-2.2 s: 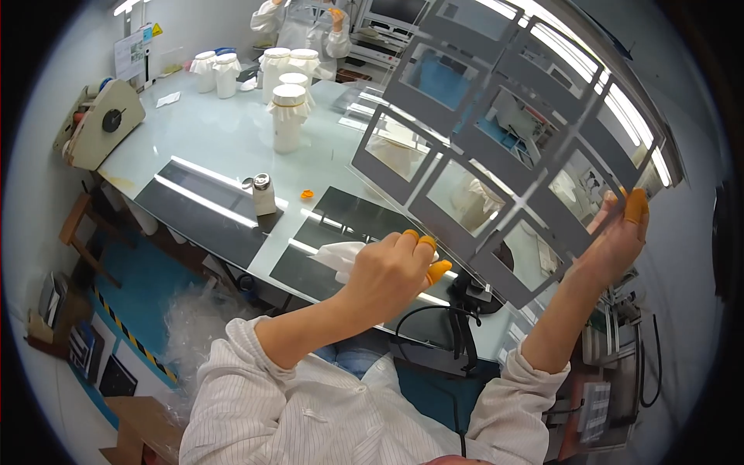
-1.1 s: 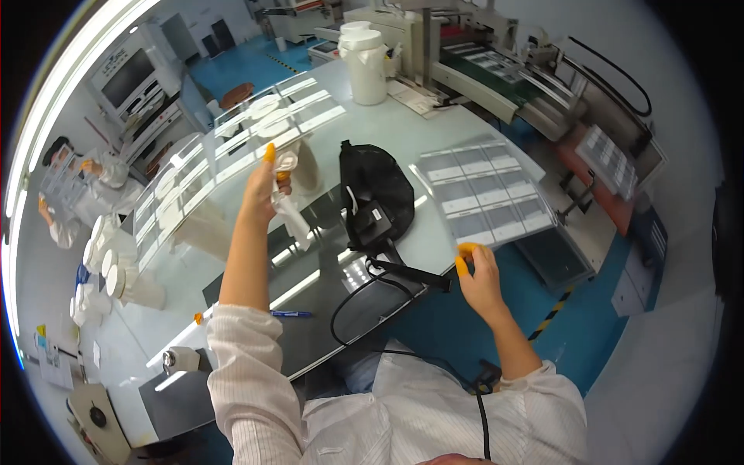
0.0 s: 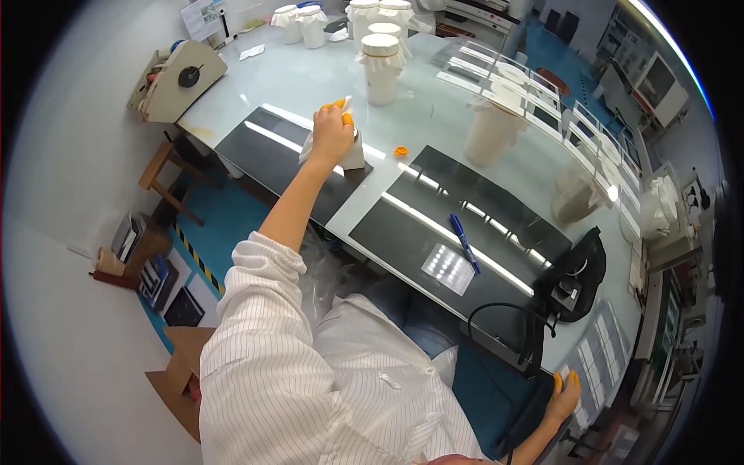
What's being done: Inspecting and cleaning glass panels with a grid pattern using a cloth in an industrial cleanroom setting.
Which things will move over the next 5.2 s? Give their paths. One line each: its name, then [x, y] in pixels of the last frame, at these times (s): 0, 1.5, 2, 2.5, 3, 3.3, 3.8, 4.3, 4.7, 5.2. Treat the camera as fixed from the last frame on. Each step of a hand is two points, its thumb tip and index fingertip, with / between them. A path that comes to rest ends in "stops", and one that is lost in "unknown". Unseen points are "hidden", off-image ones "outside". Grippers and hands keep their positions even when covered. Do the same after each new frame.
white wiping cloth: [325, 137] [350, 148] stops
grid-pattern glass panel: [595, 360] [595, 368] [597, 349] [562, 315] [569, 317] [587, 328] [594, 341] [554, 237] [513, 227] [552, 255]
grid-pattern glass panel: hidden [566, 354] [561, 331] [554, 317] [554, 316] [550, 309] [548, 316] [599, 349] [593, 364] [601, 369]
left hand: [345, 119]/[340, 111] [544, 340]/[551, 333] [517, 290]/[529, 294] [504, 275]/[529, 286] [481, 274]/[494, 274] [482, 261]/[491, 262] [488, 260]/[497, 261] [423, 203]/[440, 202] [375, 206]/[389, 204] [364, 220]/[375, 215]
right hand: [560, 379]/[574, 373] [574, 389]/[587, 395] [583, 386]/[578, 381] [582, 377]/[579, 369] [591, 382]/[587, 374] [591, 383]/[581, 365] [587, 380]/[579, 360] [588, 412]/[593, 403] [601, 403]/[605, 403] [601, 284]/[617, 260]

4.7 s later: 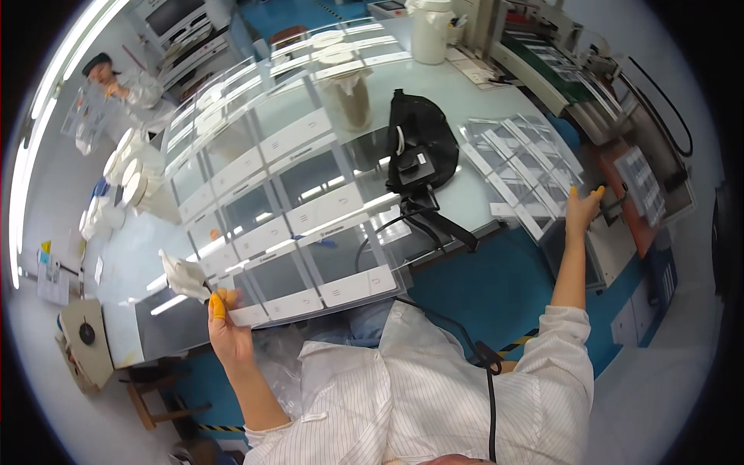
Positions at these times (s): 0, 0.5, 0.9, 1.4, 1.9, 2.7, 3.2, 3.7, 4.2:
grid-pattern glass panel: [277, 212] [260, 231] [223, 267] [238, 332] [262, 350] [273, 334] [274, 329] [250, 269] [249, 172]
left hand: [214, 303]/[218, 291] [215, 320]/[217, 309] [197, 344]/[200, 333] [192, 290]/[164, 277] [244, 249]/[244, 246] [255, 244]/[251, 245] [293, 281]/[273, 276] [287, 384]/[280, 394] [300, 421]/[300, 424]
right hand: [566, 185]/[570, 179] [358, 161]/[352, 123] [302, 203]/[296, 156] [277, 279]/[260, 238] [296, 293]/[283, 258] [300, 274]/[290, 245] [278, 250]/[276, 229] [282, 123]/[275, 117] [320, 16]/[311, 18]

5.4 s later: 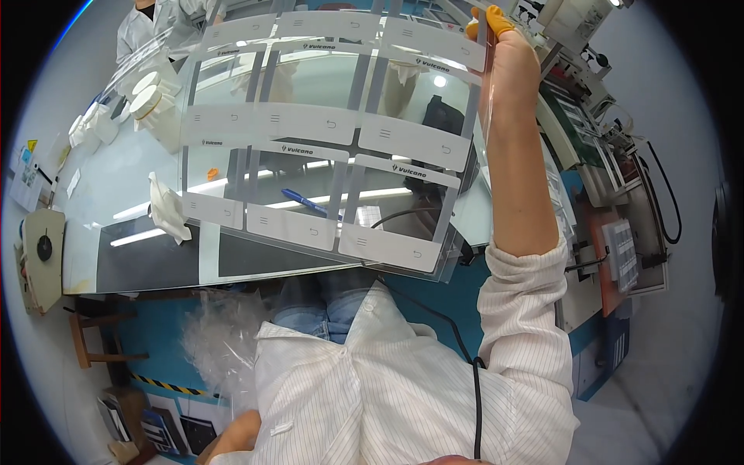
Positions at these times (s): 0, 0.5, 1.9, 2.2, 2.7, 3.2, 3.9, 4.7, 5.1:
grid-pattern glass panel: [323, 110] [333, 128] [329, 165] [340, 183] [311, 148] [239, 104] [255, 227] [277, 212] [277, 145]
left hand: [260, 412]/[255, 409] [246, 351]/[240, 351] [201, 292]/[211, 290] [192, 258]/[216, 241] [198, 262]/[198, 235] [257, 242]/[226, 223] [183, 67]/[133, 18] [260, 81]/[212, 55] [298, 230]/[273, 246]
right hand: [502, 15]/[487, 24] [511, 25]/[498, 31] [507, 24]/[485, 18] [530, 57]/[515, 41] [503, 41]/[491, 29] [201, 65]/[211, 23] [435, 145]/[466, 134] [436, 128]/[460, 117] [473, 4]/[466, 10]

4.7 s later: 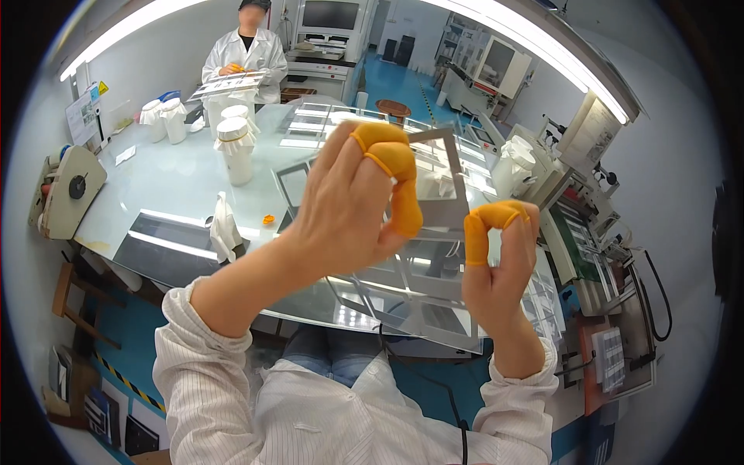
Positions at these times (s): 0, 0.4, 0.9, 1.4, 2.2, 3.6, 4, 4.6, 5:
grid-pattern glass panel: [389, 244] [370, 214] [422, 65] [423, 36] [461, 65] [452, 202] [440, 209] [416, 182] [426, 137]
left hand: [405, 181]/[412, 168] [376, 267]/[356, 273] [213, 371]/[217, 385] [262, 402]/[260, 406] [245, 285]/[250, 279] [328, 289]/[329, 282] [325, 280]/[328, 279] [316, 254]/[315, 253] [384, 267]/[367, 267]
right hand: [468, 224]/[480, 220] [498, 158]/[494, 160] [614, 56]/[602, 45] [635, 37]/[621, 20] [639, 81]/[625, 77] [604, 236]/[607, 221] [604, 253]/[606, 234] [603, 229]/[604, 213] [590, 167]/[586, 155]

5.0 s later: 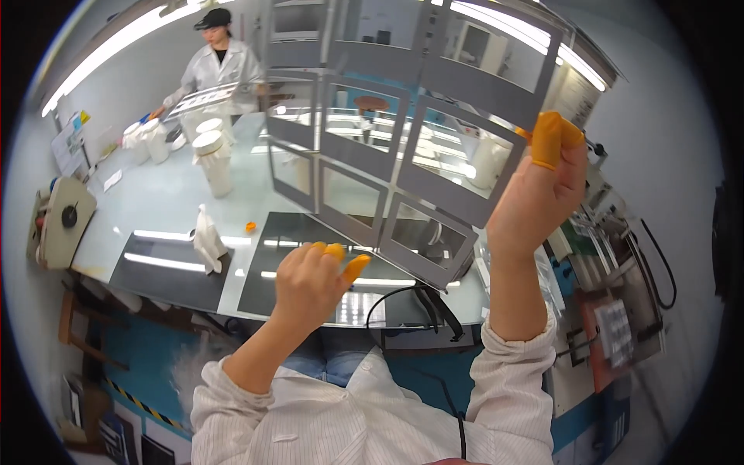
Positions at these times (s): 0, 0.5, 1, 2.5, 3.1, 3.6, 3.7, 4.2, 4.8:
grid-pattern glass panel: [384, 128] [340, 133] [315, 123] [310, 136] stops
grid-pattern glass panel: [514, 290] [514, 290] [514, 290] [519, 289] [509, 284] [475, 279] [472, 265] [402, 232] [389, 211]
left hand: [354, 262]/[334, 263] [320, 235]/[306, 243] [298, 146]/[304, 159] [296, 157]/[294, 181] [375, 252]/[377, 269] [429, 288]/[441, 284] [405, 276]/[416, 271] [311, 263]/[321, 253] [316, 292]/[322, 270]
right hand: [549, 129]/[543, 117] [484, 107]/[471, 94] [462, 270]/[459, 262] [512, 341]/[517, 324] [530, 301]/[536, 297] [418, 325]/[430, 311] [435, 315]/[453, 299] [457, 289]/[478, 270] [438, 271]/[438, 252]

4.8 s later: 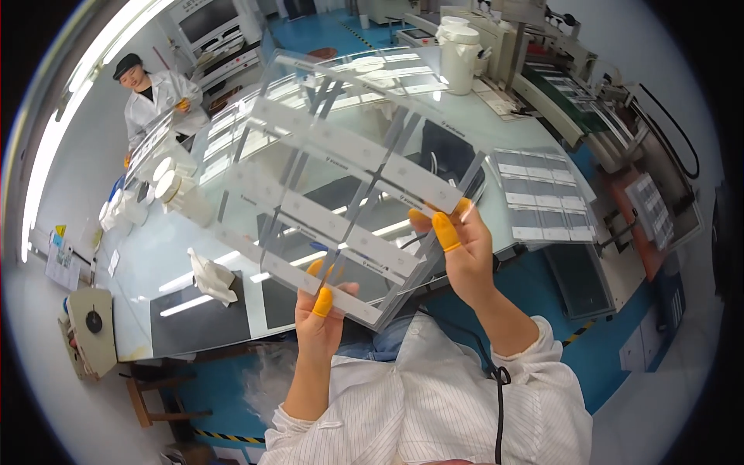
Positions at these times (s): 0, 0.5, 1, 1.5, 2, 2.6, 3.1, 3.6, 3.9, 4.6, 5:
grid-pattern glass panel: [343, 192] [306, 294] [304, 326] [308, 323] [316, 320] [333, 245] [324, 199] [323, 192] [339, 211] [226, 286] [208, 248]
left hand: [321, 294]/[318, 266] [297, 310]/[297, 301] [314, 249]/[301, 242] [310, 237]/[300, 231] [331, 282]/[324, 273] [323, 391]/[315, 397] [326, 435]/[320, 437] [318, 438]/[313, 437] [246, 355]/[253, 346] [227, 318]/[230, 306] [281, 334]/[273, 341]
right hand: [439, 224]/[432, 199] [382, 259]/[367, 256] [367, 291]/[355, 291] [367, 290]/[359, 291] [371, 281]/[371, 281] [406, 130]/[397, 133] [425, 65]/[410, 70] [441, 53]/[429, 62] [437, 67]/[421, 75] [411, 79]/[406, 66] [217, 209]/[229, 184]

